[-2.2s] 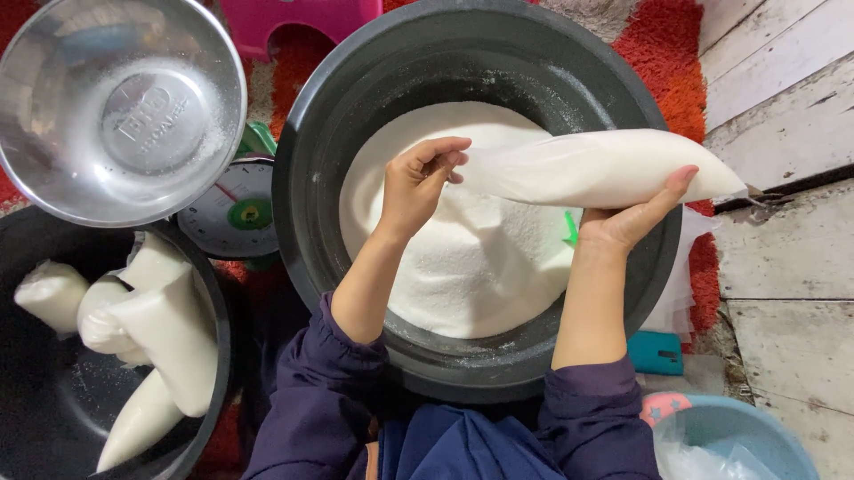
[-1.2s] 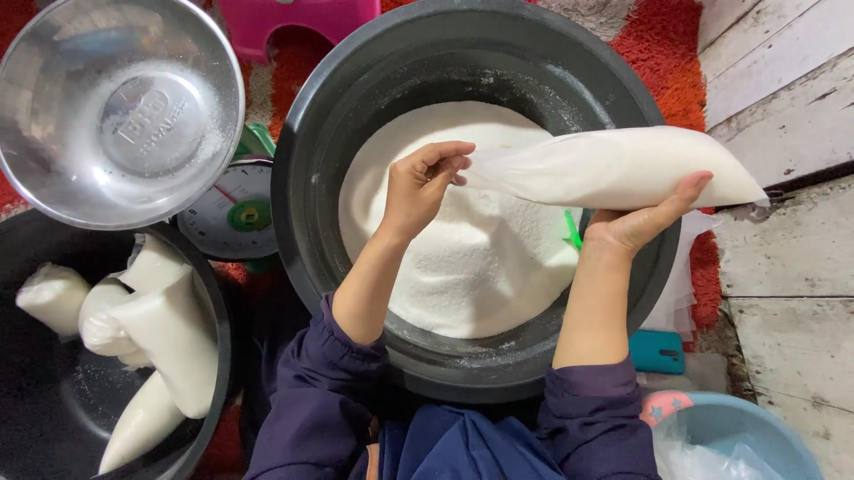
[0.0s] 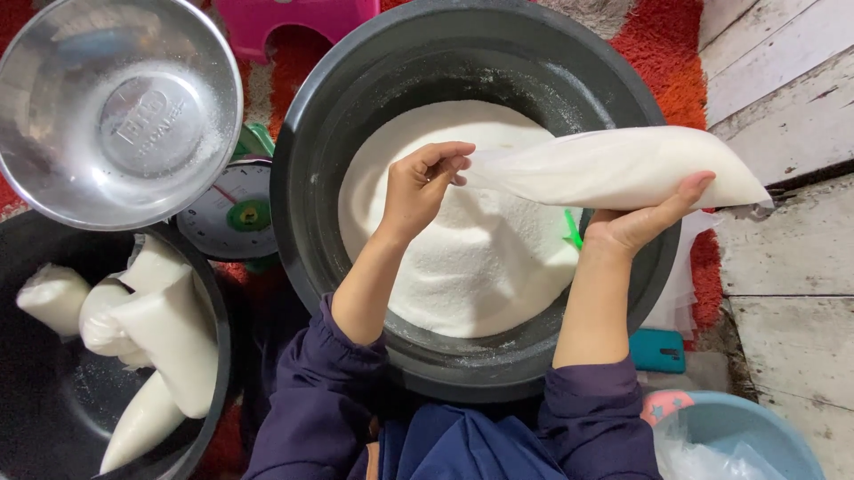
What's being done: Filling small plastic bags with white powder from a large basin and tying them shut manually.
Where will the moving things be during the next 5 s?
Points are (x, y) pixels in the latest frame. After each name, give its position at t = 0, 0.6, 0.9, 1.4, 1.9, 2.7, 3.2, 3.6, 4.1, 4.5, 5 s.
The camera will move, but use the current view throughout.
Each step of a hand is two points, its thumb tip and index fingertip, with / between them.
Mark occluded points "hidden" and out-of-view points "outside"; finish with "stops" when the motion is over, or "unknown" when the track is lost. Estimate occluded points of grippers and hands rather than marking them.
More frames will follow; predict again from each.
long clear plastic powder bag: (617, 168) (619, 169) (621, 171) (621, 172) (622, 172) (626, 178) stops
right hand: (706, 186)/(701, 162) (707, 185)/(706, 165) (713, 186)/(700, 155) (712, 190)/(703, 158) (717, 194)/(703, 157) (715, 201)/(726, 179) (722, 201)/(729, 172) (713, 202)/(731, 185) (722, 209)/(740, 185) (722, 215)/(738, 194) (724, 224)/(739, 196)

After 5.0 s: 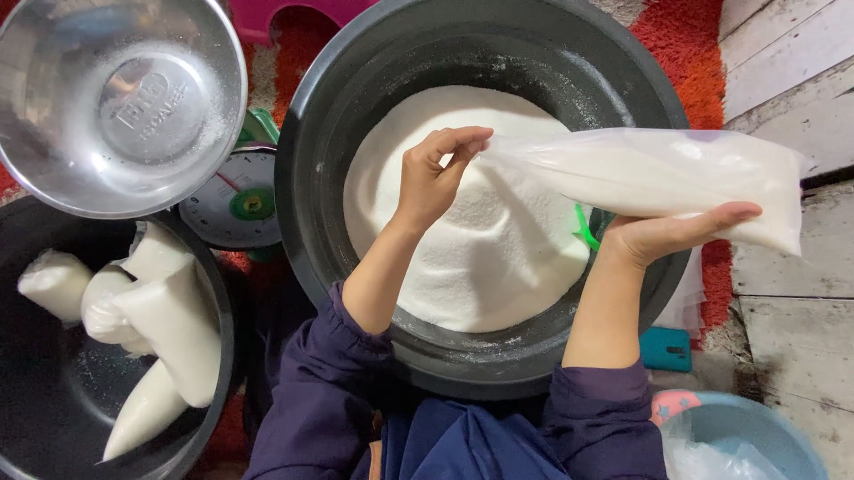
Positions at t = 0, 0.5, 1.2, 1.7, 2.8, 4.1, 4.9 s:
long clear plastic powder bag: (647, 173) (650, 176) (659, 183) (642, 172) (629, 164) (627, 154) (620, 120)
left hand: (478, 146)/(489, 133) (478, 151)/(490, 136) (497, 182)/(509, 170) (468, 147)/(479, 132) (447, 136)/(453, 120) (439, 133)/(446, 118) (431, 133)/(444, 120)
right hand: (746, 221)/(760, 191) (749, 231)/(775, 187) (759, 227)/(792, 186) (748, 219)/(772, 165) (723, 230)/(739, 155) (709, 207)/(727, 148) (694, 131)/(678, 106)

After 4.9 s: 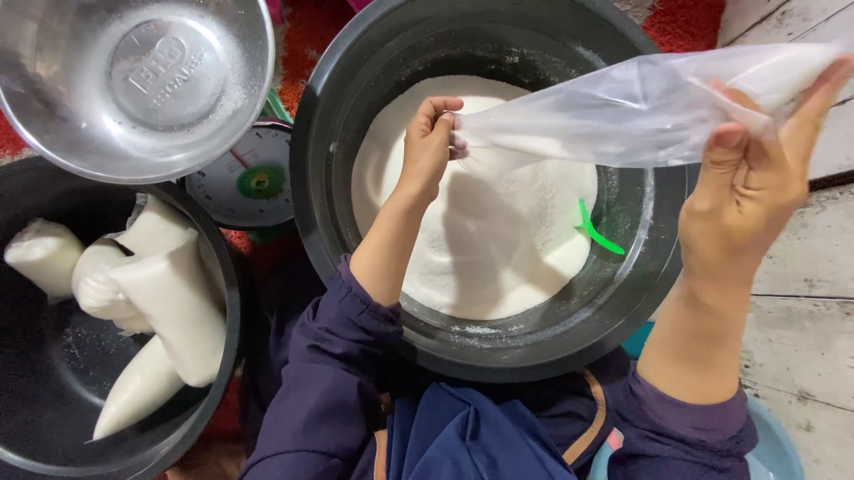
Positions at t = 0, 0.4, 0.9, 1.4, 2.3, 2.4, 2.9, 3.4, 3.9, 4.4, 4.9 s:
long clear plastic powder bag: (640, 113) (614, 139) (593, 139) (627, 126) (619, 101) (624, 97) (617, 105) (614, 100) (605, 98) (607, 95) (614, 99)
left hand: (447, 119)/(461, 107) (452, 122)/(464, 112) (442, 120)/(451, 107) (478, 126)/(463, 97) (452, 102)/(469, 101) (453, 96)/(467, 80) (457, 98)/(459, 71) (448, 96)/(446, 74) (434, 87)/(442, 74) (462, 111)/(441, 57) (454, 100)/(457, 80)
right hand: (720, 123)/(701, 100) (684, 97)/(722, 106) (673, 90)/(697, 73) (771, 19)/(788, 50) (758, 57)/(765, 65) (760, 53)/(780, 51) (752, 41)/(760, 76) (775, 38)/(767, 71) (754, 36)/(760, 87) (780, 31)/(768, 57) (772, 42)/(774, 63)

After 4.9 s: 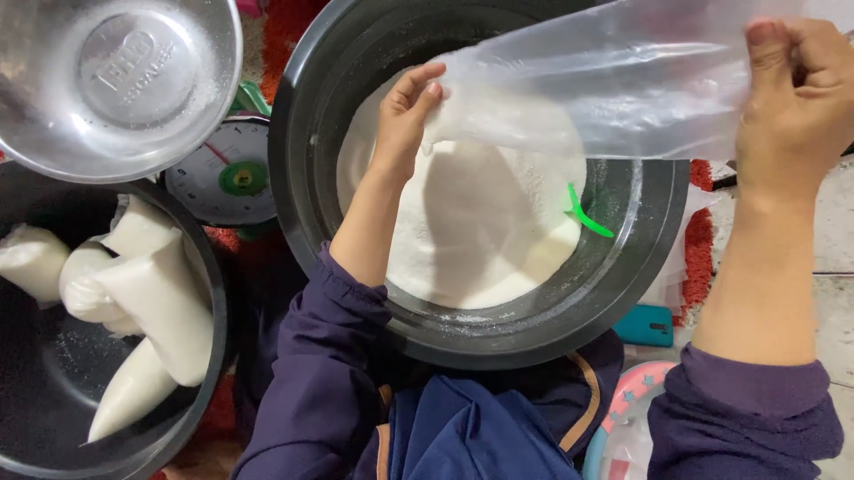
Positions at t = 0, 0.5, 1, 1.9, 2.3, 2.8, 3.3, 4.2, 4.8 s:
long clear plastic powder bag: (598, 83) (598, 88) (592, 96) (579, 71) (599, 75) (606, 86) (850, 185) (745, 456) hidden
left hand: (439, 90)/(441, 70) (424, 83)/(433, 66) (420, 82)/(428, 66) (416, 80)/(426, 54) (435, 86)/(441, 60) (449, 91)/(447, 57) (442, 83)/(454, 83) (465, 106)/(468, 102) (473, 125)/(472, 95)
right hand: (752, 19)/(755, 42) (733, 46)/(741, 42) (711, 105)/(701, 62) (732, 97)/(715, 31) (760, 63)/(764, 31) (744, 63)/(718, 53) outside (748, 213)/(758, 208) (513, 143)/(525, 106)

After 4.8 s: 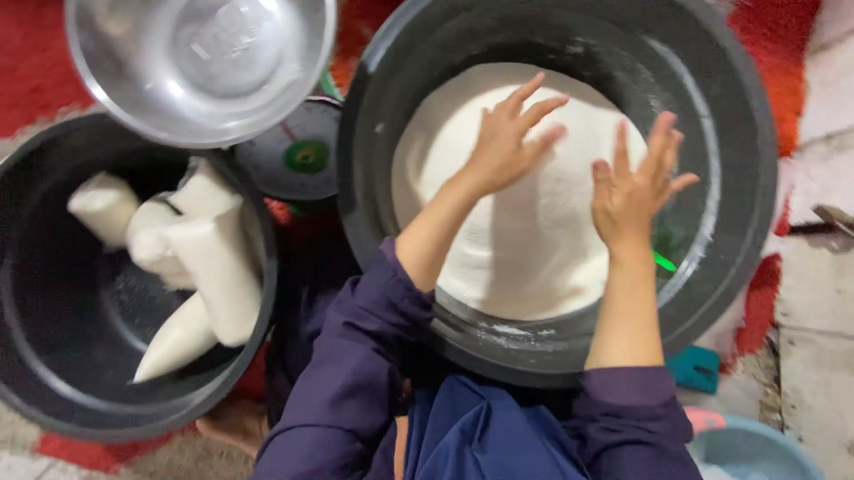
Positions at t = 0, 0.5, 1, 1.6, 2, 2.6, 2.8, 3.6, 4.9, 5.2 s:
tied plastic powder bag: (105, 208) (105, 208) (105, 208) (55, 197) (79, 189) (612, 139) (604, 122) (530, 114) (560, 132) (557, 136)
green plastic spoon: (662, 261) (662, 261) (662, 261) (662, 261) (662, 261) (662, 261) (662, 261) (574, 160) (681, 198) (681, 198)
left hand: (559, 135)/(564, 104) (205, 144)/(187, 105) (66, 128)/(41, 78) (101, 195)/(42, 193) (51, 201)/(41, 204) (610, 177)/(633, 98) (607, 152)/(613, 78) (545, 138)/(523, 85) (575, 156)/(549, 108) (554, 164)/(548, 114)
right hand: (596, 158)/(616, 121) (618, 120)/(650, 100) (604, 129)/(634, 103) (598, 163)/(620, 139) (654, 172)/(678, 151) (665, 209)/(681, 193) (645, 225)/(651, 216) (594, 179)/(565, 161) (577, 191)/(607, 114) (533, 180)/(589, 102)

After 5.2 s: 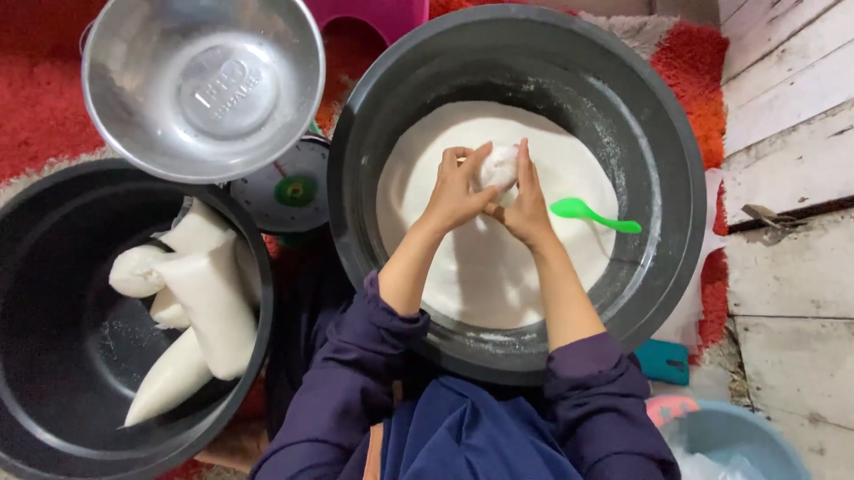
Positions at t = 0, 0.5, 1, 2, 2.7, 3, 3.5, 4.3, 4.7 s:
tied plastic powder bag: (498, 169) (506, 182) (502, 186) (510, 194) stops
left hand: (499, 194)/(490, 150) (502, 182)/(493, 182) (495, 166)/(495, 169) (505, 177)/(505, 176) (509, 186)/(506, 179) (506, 180)/(507, 180) (506, 188)/(504, 185) (505, 192)/(513, 179) (501, 187)/(511, 178)
right hand: (482, 208)/(524, 139) (487, 213)/(514, 159) (500, 217)/(512, 160) (517, 177)/(520, 176) (530, 169)/(526, 167) (519, 178)/(515, 176) (523, 183)/(524, 182) (532, 177)/(528, 171) (519, 194)/(531, 182)

